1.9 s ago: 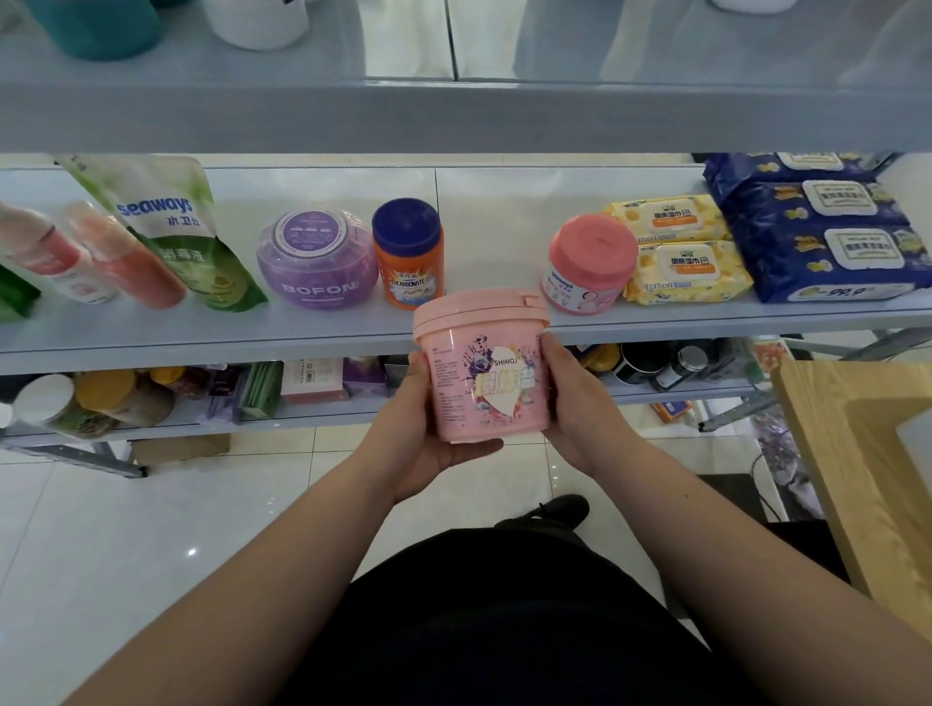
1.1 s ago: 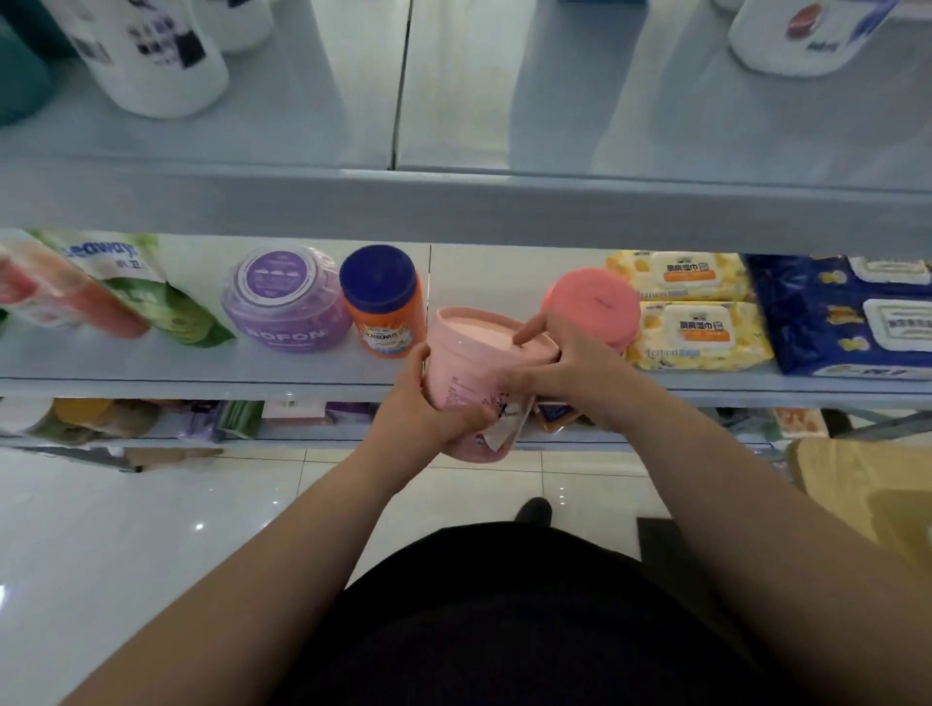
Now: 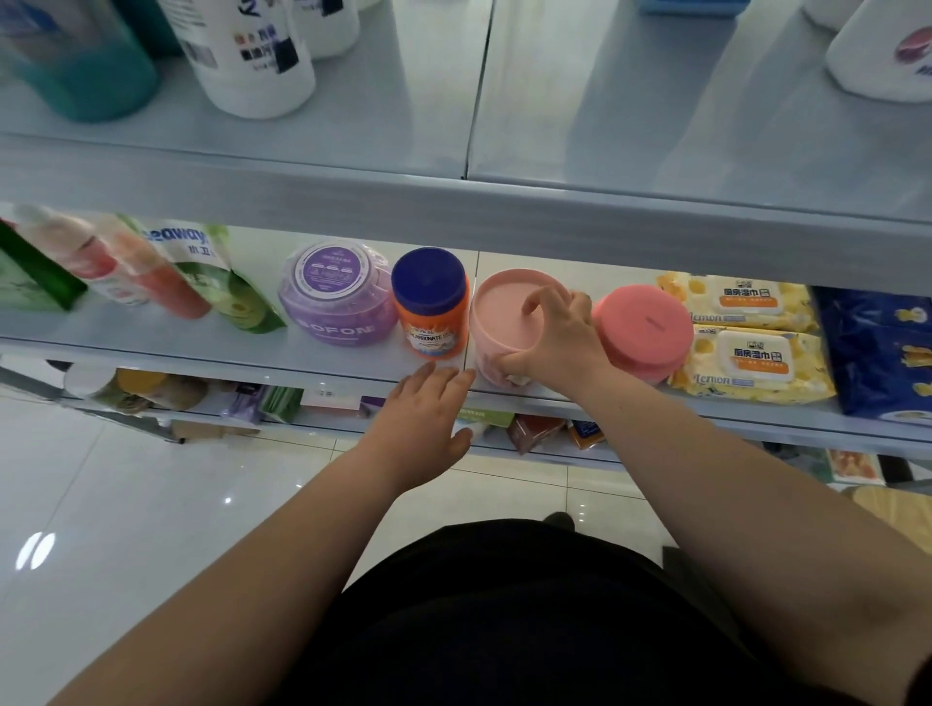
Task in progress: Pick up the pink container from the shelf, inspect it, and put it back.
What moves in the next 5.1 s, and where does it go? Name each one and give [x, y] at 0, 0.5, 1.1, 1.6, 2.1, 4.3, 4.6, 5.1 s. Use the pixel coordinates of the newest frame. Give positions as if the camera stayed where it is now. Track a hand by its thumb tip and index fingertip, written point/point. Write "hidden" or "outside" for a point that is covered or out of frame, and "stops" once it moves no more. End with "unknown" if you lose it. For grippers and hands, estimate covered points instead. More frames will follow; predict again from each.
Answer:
bright pink Seaways jar: [641, 333] [641, 333] [641, 333] [647, 342] [643, 357] [757, 561] [846, 568] [848, 585]
left hand: [472, 424]/[469, 363] [466, 450]/[474, 391] [617, 432]/[632, 379] [678, 383]/[678, 282] [680, 398]/[682, 314] [709, 502]/[712, 489] [762, 530]/[754, 508] [775, 521]/[820, 543]
right hand: [495, 358]/[528, 309] [503, 357]/[523, 312] [668, 446]/[671, 407] [731, 435]/[720, 402] [728, 437]/[714, 406] [884, 608]/[822, 527] outside/[842, 563] [931, 519]/[883, 531]

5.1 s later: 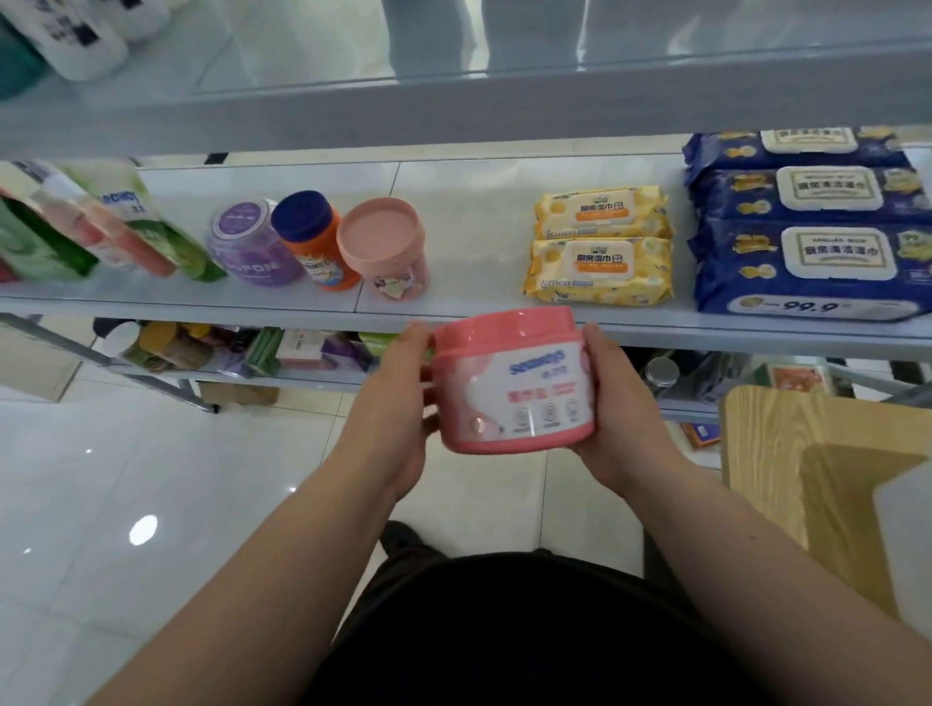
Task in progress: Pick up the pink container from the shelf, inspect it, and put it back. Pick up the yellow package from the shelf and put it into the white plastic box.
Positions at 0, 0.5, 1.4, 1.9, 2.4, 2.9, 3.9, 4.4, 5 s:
bright pink Seaways jar: [513, 381] [506, 380] [525, 350] [487, 381] [477, 306] [474, 276] [475, 253] stops
left hand: [426, 321]/[464, 337] [442, 325]/[480, 337] [452, 336]/[488, 348] [424, 340]/[467, 348] [467, 318]/[443, 274] [457, 287]/[443, 255] [487, 328]/[475, 275] [580, 289]/[579, 226] [577, 314]/[571, 264]
right hand: [577, 324]/[541, 338] [563, 340]/[534, 329] [584, 318]/[547, 310] [504, 393]/[517, 309] [465, 330]/[500, 258] [454, 299]/[496, 238] [503, 284]/[513, 241] [595, 327]/[605, 291] [603, 325]/[616, 291]

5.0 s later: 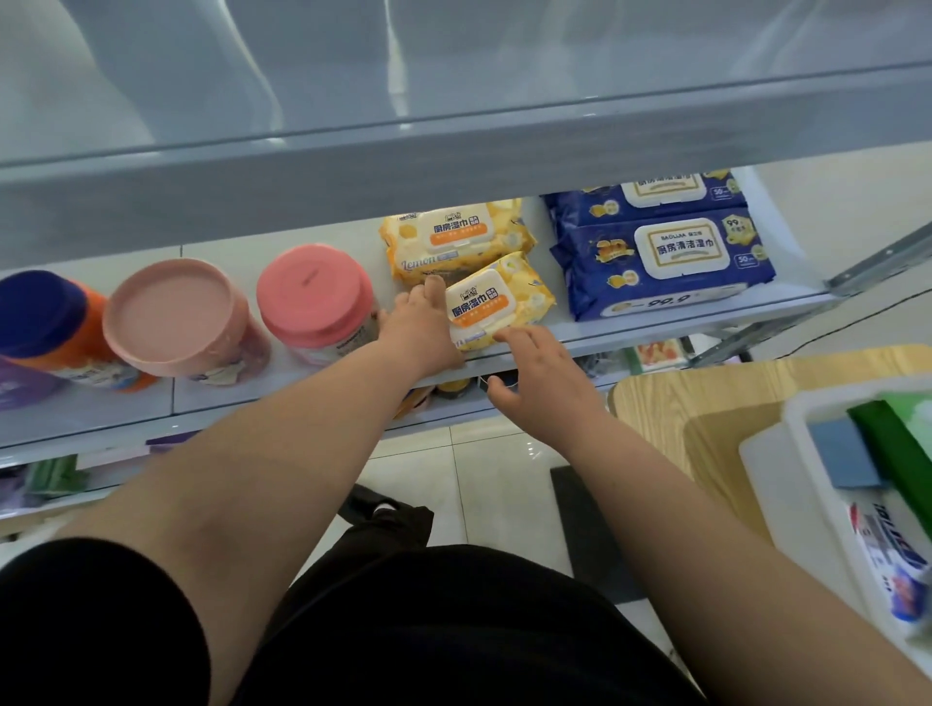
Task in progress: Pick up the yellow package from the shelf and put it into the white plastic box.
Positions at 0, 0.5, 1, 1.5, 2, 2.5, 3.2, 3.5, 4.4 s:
yellow wet wipes pack: [481, 304] [485, 355] [442, 399] [342, 495] outside outside outside outside outside
left hand: [460, 356]/[440, 299] [444, 415]/[429, 346] [362, 407]/[328, 343] [246, 415]/[293, 411] [472, 570]/[499, 557] [806, 645]/[779, 626] outside outside outside/[923, 611]
right hand: [493, 376]/[497, 330] [555, 346]/[538, 340] [512, 413]/[507, 364] [422, 473]/[425, 446] outside/[586, 686] outside outside outside outside

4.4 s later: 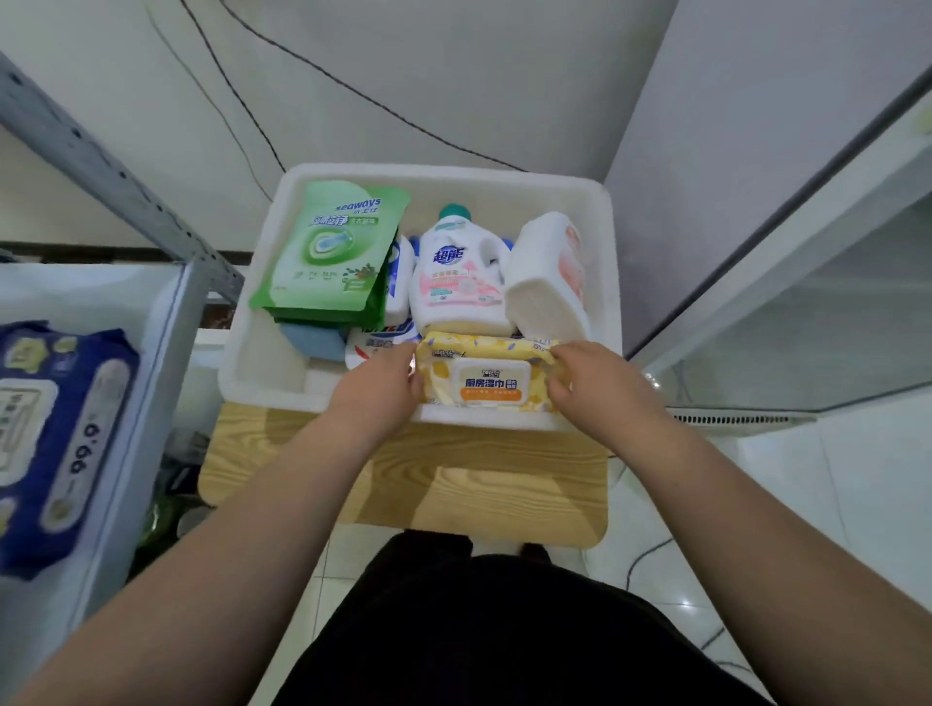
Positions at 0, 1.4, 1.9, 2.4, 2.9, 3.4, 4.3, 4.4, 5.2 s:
yellow wet wipes pack: [488, 374] [298, 612] hidden hidden hidden hidden hidden hidden hidden
left hand: [417, 372]/[417, 362] outside outside outside outside outside outside outside unknown
right hand: [552, 372]/[552, 355] outside outside outside outside outside outside outside outside

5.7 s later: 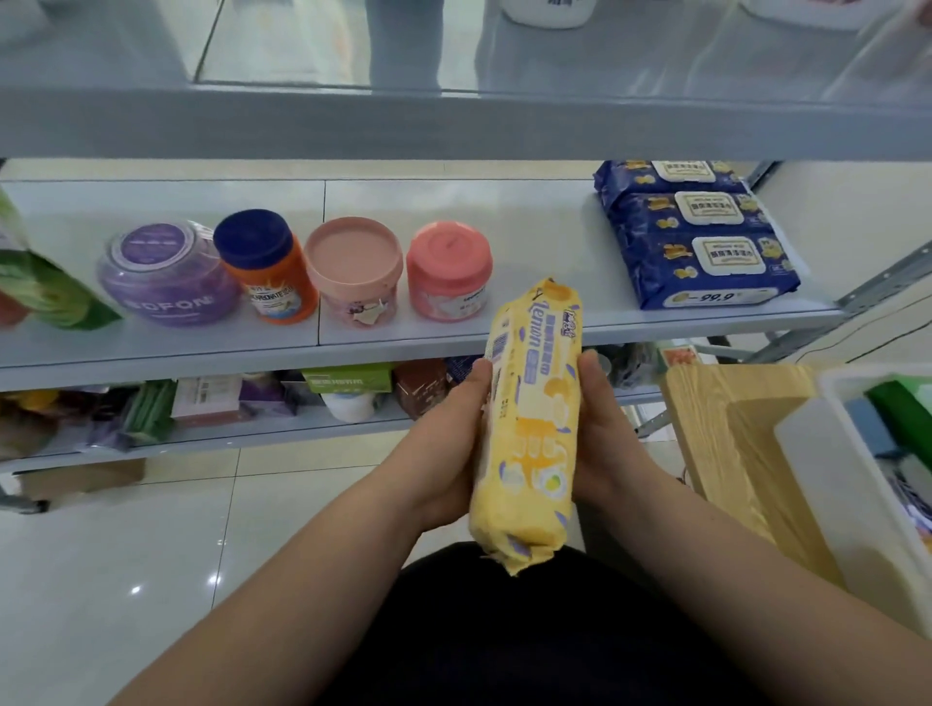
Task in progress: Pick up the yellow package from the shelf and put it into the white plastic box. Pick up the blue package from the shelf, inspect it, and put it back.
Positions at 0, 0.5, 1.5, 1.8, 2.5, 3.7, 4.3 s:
yellow wet wipes pack: [532, 397] [540, 382] [571, 326] [560, 290] [551, 265] [549, 251] [549, 251]

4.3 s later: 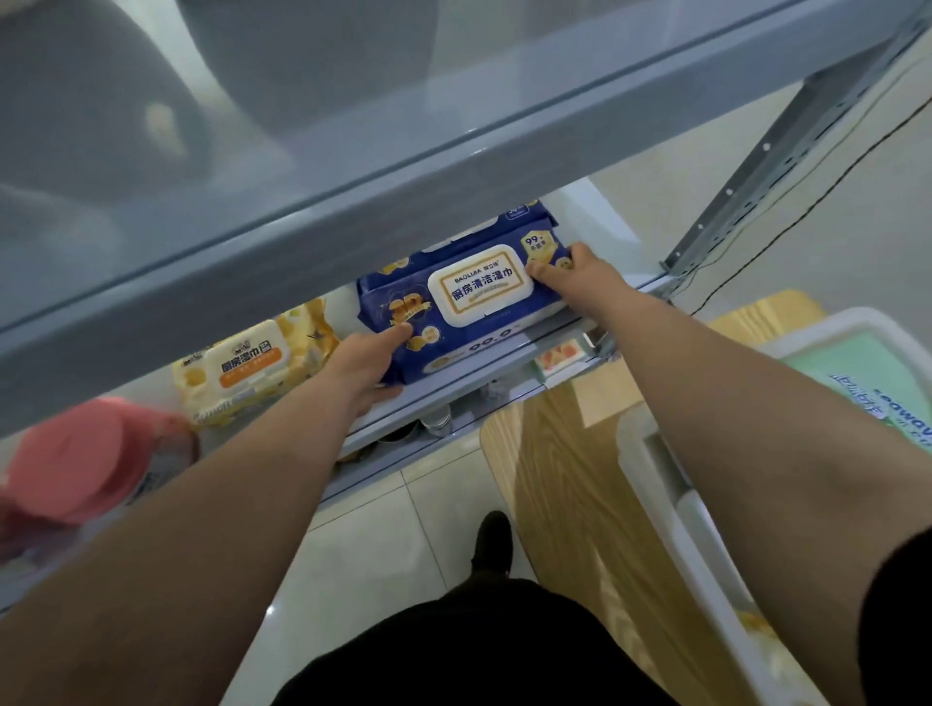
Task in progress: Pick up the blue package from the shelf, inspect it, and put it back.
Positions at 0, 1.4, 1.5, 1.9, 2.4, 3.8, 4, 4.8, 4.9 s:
blue wet wipes pack: [469, 298] [189, 691] [184, 691] outside outside hidden outside outside outside
left hand: [408, 327]/[400, 335] outside outside/[78, 662] outside/[61, 678] outside unknown
right hand: [528, 260]/[553, 264] [264, 661]/[347, 539] outside/[325, 559] outside/[165, 661] outside/[218, 692] unknown

